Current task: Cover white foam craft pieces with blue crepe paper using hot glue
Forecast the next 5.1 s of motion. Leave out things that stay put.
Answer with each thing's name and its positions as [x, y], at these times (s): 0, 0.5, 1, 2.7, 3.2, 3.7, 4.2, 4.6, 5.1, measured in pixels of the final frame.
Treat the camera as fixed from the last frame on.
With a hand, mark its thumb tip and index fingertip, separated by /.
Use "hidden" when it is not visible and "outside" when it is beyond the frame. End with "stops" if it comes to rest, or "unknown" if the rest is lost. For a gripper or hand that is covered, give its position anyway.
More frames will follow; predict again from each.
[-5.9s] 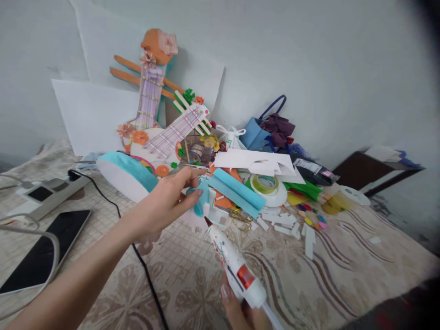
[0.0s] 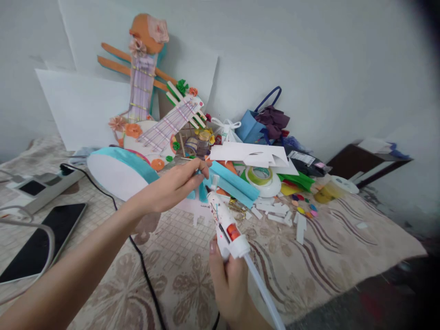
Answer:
white foam guitar shape with blue crepe paper: [146, 180] [145, 180] [146, 179] [152, 201] [148, 207] [149, 213] [148, 215] [147, 215] [142, 215]
white hot glue gun: [226, 225] [225, 238] hidden [213, 209] [207, 207] stops
left hand: [202, 175]/[207, 179] [200, 176]/[206, 179] [201, 186]/[205, 181] [167, 222]/[170, 213] [155, 235]/[154, 238] [161, 258]/[163, 237] [158, 258]/[164, 247] [156, 257]/[161, 249] [154, 258]/[157, 249]
right hand: [210, 250]/[213, 233] [213, 268]/[214, 255] unknown

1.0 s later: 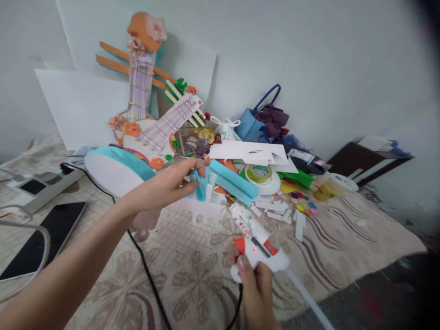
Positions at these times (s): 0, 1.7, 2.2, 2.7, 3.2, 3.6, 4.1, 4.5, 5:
white foam guitar shape with blue crepe paper: [144, 177] [151, 199] [147, 204] [148, 211] [146, 212] [146, 212] [141, 212] stops
left hand: [199, 183]/[203, 179] [166, 219]/[168, 210] [154, 232]/[153, 235] [159, 254]/[161, 233] [157, 254]/[163, 244] [155, 253]/[160, 245] [152, 254]/[156, 245] [148, 250]/[149, 239] [152, 249]/[146, 239]

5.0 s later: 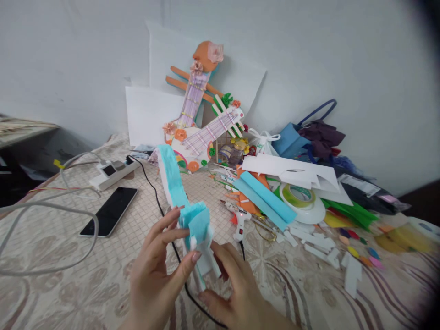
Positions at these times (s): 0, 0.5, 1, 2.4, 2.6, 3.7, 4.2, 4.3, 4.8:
white foam guitar shape with blue crepe paper: [186, 209] [184, 208] [183, 208] [197, 198] [198, 200] [207, 205] stops
left hand: [193, 246]/[190, 236] [187, 244]/[186, 243] [185, 244]/[183, 236] [191, 223]/[192, 222] [192, 229]/[193, 220] [201, 234]/[202, 234] [199, 231]/[203, 228] stops
right hand: [200, 294]/[209, 243] [210, 280]/[214, 233] [194, 254]/[198, 235] [195, 233]/[200, 227] [199, 236]/[203, 231] [212, 238]/[215, 231] [213, 234]/[215, 229] [214, 232]/[218, 233] [214, 232]/[215, 233]

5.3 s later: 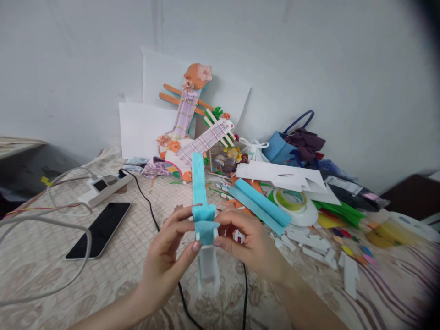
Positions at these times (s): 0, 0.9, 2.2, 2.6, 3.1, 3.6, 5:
white foam guitar shape with blue crepe paper: [202, 214] [202, 212] [210, 217] [206, 215] [212, 209] [205, 203] [205, 207]
white hot glue gun: [238, 236] [238, 236] [238, 236] [238, 236] [238, 236] [238, 236] [267, 217]
left hand: [197, 242]/[202, 233] [195, 236]/[211, 228] [211, 227]/[214, 230] [206, 217]/[189, 224] [233, 244]/[231, 227] [209, 229]/[204, 224] [204, 233]/[212, 235]
right hand: [210, 239]/[211, 237] [220, 240]/[216, 229] [242, 240]/[241, 230] [241, 242]/[240, 231] [240, 241]/[239, 236] [267, 225]/[261, 231] [258, 230]/[258, 237]

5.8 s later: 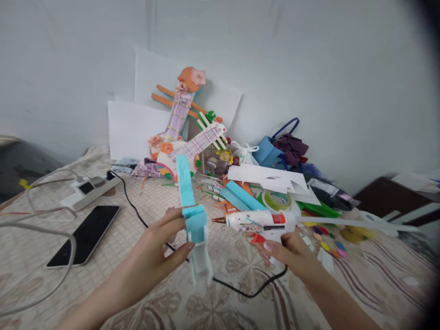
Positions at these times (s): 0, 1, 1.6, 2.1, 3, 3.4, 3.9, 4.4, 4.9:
white hot glue gun: [263, 225] [259, 226] [260, 226] [264, 228] [250, 235] [247, 233] [253, 233] stops
right hand: [258, 242]/[266, 257] [258, 240]/[274, 261] [257, 238]/[273, 255] [260, 243]/[289, 264] [249, 250]/[255, 263] [247, 252]/[246, 260] [251, 255]/[256, 269] [250, 252]/[264, 271] [254, 251]/[267, 270]

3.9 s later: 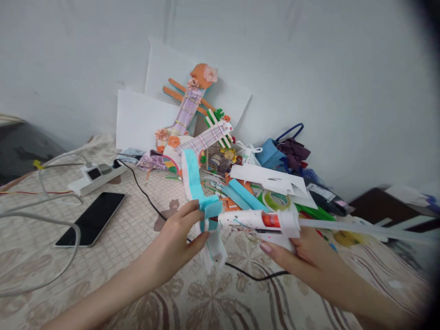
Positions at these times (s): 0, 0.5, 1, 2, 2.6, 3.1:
white hot glue gun: [261, 225] [261, 227] [263, 227] [267, 228] [273, 234] [282, 242]
right hand: [260, 243]/[263, 256] [259, 240]/[271, 258] [263, 239]/[274, 257] [265, 245]/[268, 259] [267, 247]/[261, 261] [268, 254]/[263, 264]

